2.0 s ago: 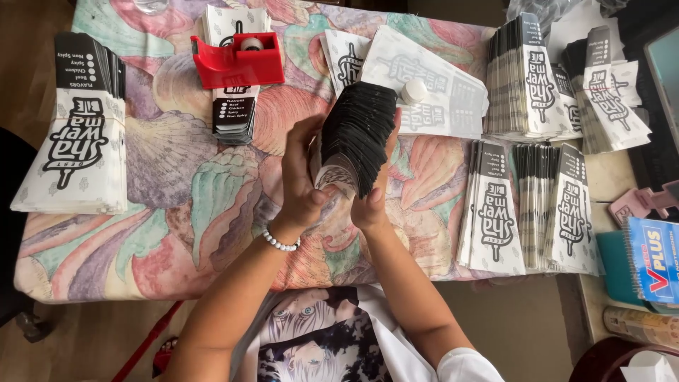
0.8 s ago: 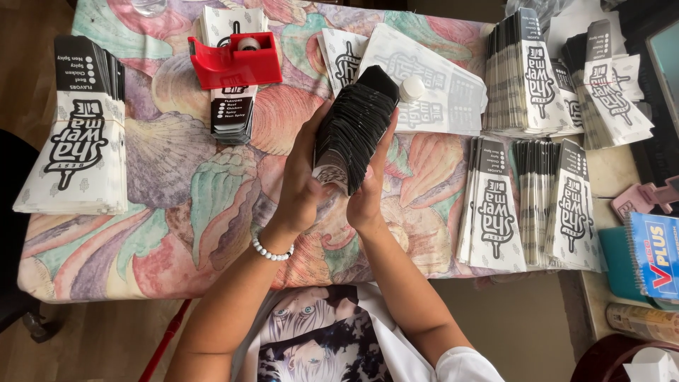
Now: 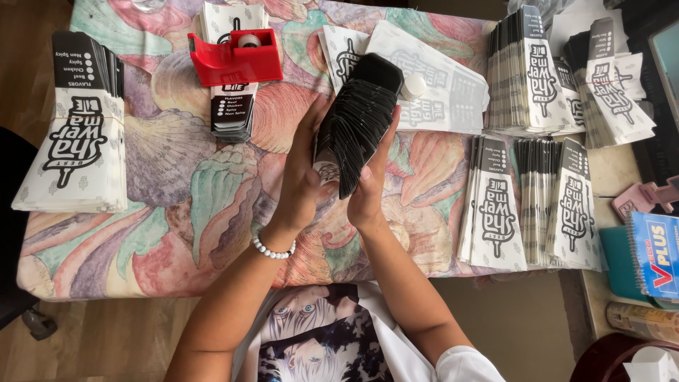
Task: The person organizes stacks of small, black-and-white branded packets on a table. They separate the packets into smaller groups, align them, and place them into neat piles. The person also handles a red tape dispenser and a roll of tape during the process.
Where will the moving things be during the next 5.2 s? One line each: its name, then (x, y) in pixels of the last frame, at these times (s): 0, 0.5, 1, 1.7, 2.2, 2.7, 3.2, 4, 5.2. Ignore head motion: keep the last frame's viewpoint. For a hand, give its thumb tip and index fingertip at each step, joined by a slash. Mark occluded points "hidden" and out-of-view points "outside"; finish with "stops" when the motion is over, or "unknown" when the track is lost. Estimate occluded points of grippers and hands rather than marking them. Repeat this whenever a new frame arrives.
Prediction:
thick stack of black-and-white packets: (355, 125) (350, 137) (348, 132) (340, 135) (339, 131) (342, 127) (333, 119) (357, 137) (363, 127)
left hand: (316, 181)/(320, 97) (372, 184)/(320, 104) (361, 172)/(316, 108) (348, 170)/(315, 108) (343, 171)/(313, 111) (347, 162)/(309, 115) (336, 157)/(311, 116) (307, 263)/(331, 145) (340, 156)/(327, 121)
right hand: (362, 169)/(398, 106) (357, 170)/(399, 109) (358, 163)/(395, 107) (366, 156)/(396, 105) (366, 149)/(398, 102) (359, 149)/(396, 104) (353, 134)/(379, 98) (392, 116)/(401, 99) (392, 139)/(389, 107)

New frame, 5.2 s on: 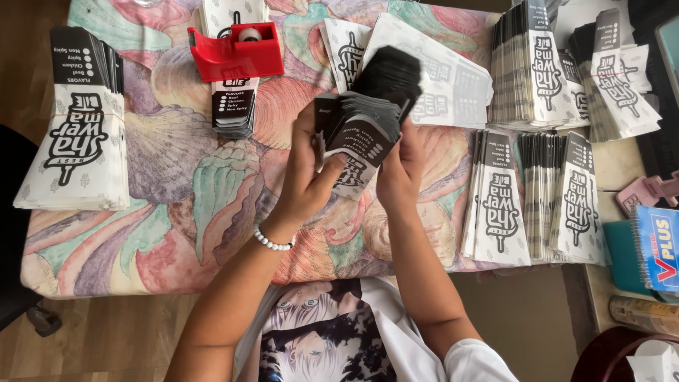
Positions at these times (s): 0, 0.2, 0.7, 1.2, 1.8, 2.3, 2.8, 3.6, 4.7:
thick stack of black-and-white packets: (366, 122) (364, 119) (358, 110) (358, 115) (330, 169) (349, 191) (341, 185) stops
left hand: (344, 151)/(330, 116) (367, 158)/(326, 81) (357, 165)/(326, 89) (361, 161)/(339, 135) (345, 233)/(324, 204) (314, 213)/(323, 170) (294, 201)/(301, 170) stops
right hand: (396, 134)/(392, 102) (415, 162)/(382, 110) (409, 157)/(370, 112) (362, 177)/(370, 126) (353, 161)/(336, 149) (359, 205)/(351, 156) (373, 220)/(355, 148) (382, 219)/(358, 147) (332, 203)/(324, 171)

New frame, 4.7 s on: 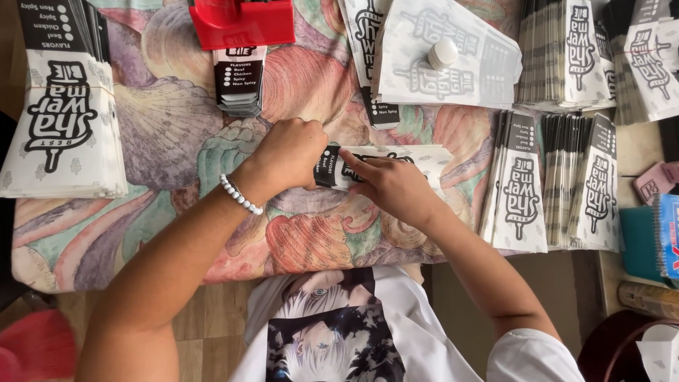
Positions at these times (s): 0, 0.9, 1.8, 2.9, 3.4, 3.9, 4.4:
thick stack of black-and-white packets: (355, 168) (362, 166) (367, 168) (364, 170) (368, 170) (371, 173) (383, 171)
left hand: (304, 186)/(309, 155) (338, 167)/(356, 135) (365, 184)/(367, 143) (353, 201)/(359, 154) (346, 196)/(378, 134) (353, 201)/(367, 152) (364, 138)/(339, 63)
right hand: (350, 189)/(342, 155) (363, 195)/(365, 146) (376, 202)/(382, 145) (387, 209)/(386, 139) (393, 210)/(383, 140) (383, 187)/(382, 133) (394, 165)/(401, 162)

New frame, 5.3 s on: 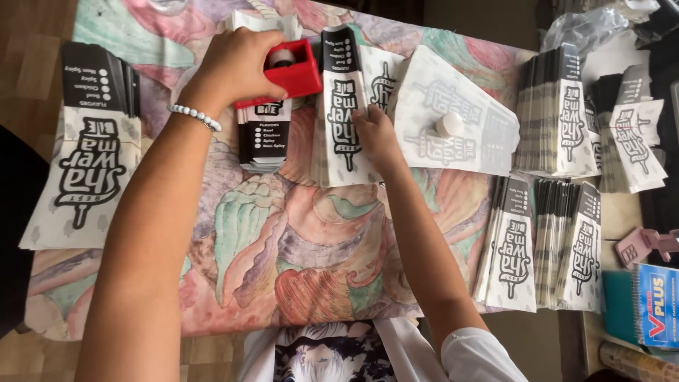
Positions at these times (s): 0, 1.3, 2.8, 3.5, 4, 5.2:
thick stack of black-and-white packets: (345, 108) (318, 117) stops
red tape dispenser: (278, 74) (306, 81) (301, 87) stops
thin stack of black-and-white packets: (382, 87) (382, 87) (382, 87) (382, 87) (383, 102) (400, 212)
stack of black-and-white packets: (509, 244) (509, 244) (514, 245) (544, 239) (537, 237) (532, 240)
left hand: (278, 96)/(277, 59) (299, 102)/(313, 65) (462, 250)/(472, 236) (495, 224)/(478, 191) (371, 95)/(370, 83) (402, 215)/(424, 186)
right hand: (356, 112)/(367, 124) (339, 113)/(328, 110) (506, 225)/(543, 218) (554, 223)/(554, 217) (430, 173)/(436, 149) (542, 218)/(567, 199)

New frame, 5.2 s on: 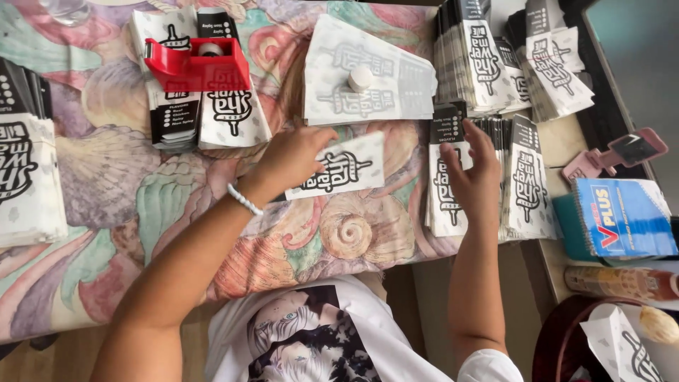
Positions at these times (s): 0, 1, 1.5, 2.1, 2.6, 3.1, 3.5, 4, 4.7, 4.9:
thin stack of black-and-white packets: (324, 172) (313, 181) (264, 176) stops
stack of black-and-white packets: (450, 172) (462, 178) (302, 206) (268, 233) (257, 244) (270, 248) (261, 250) (262, 247) (240, 255) (227, 263)
small fanned bunch of black-and-white packets: hidden hidden hidden hidden hidden (253, 216) (272, 210) (239, 198) stops
left hand: (322, 172)/(335, 139) (339, 210)/(351, 175) (304, 196)/(303, 181) (263, 205)/(253, 197) (246, 226)/(223, 212) (265, 238)/(254, 224) (252, 231)/(248, 220) (250, 228)/(236, 216) (234, 232)/(230, 225) (215, 242)/(210, 237)
right hand: (444, 143)/(466, 122) (460, 157)/(464, 148) (295, 197)/(318, 156) (299, 188)/(306, 178) (266, 233)/(261, 209) (299, 207)/(294, 203) (302, 194)/(304, 190) (267, 238)/(269, 221) (292, 210)/(299, 202) (328, 180)/(337, 175)

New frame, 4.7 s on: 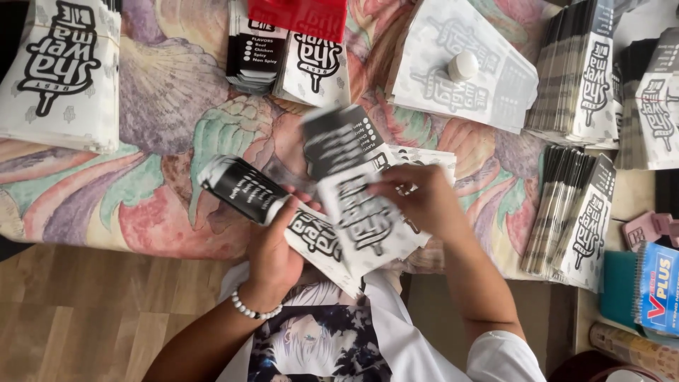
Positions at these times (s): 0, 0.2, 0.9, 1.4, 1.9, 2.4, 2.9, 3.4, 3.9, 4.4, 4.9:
stack of black-and-white packets: (289, 221) (273, 225) (292, 222) (292, 221) (271, 224) (270, 224) (269, 225) (269, 226) (298, 216) (304, 211) (289, 215)
small fanned bunch of black-and-white packets: (387, 186) (387, 186) (387, 186) (387, 186) (393, 181) (383, 200) (438, 180) (416, 178) (382, 183) stops
left hand: (296, 198)/(291, 188) (274, 203)/(268, 195) (299, 201)/(291, 190) (299, 205)/(281, 182) (270, 206)/(252, 185) (269, 206)/(249, 183) (269, 209)/(251, 186) (269, 209)/(250, 186) (303, 201)/(280, 174) (310, 189)/(292, 174) (291, 193)/(276, 179)
right hand: (364, 193)/(373, 186) (404, 170)/(414, 167) (384, 175)/(386, 173) (340, 207)/(359, 174) (386, 176)/(400, 164) (378, 191)/(385, 172) (440, 175)/(447, 168) (414, 171)/(421, 163) (343, 219)/(352, 182) (351, 210)/(361, 173) (360, 199)/(372, 169)

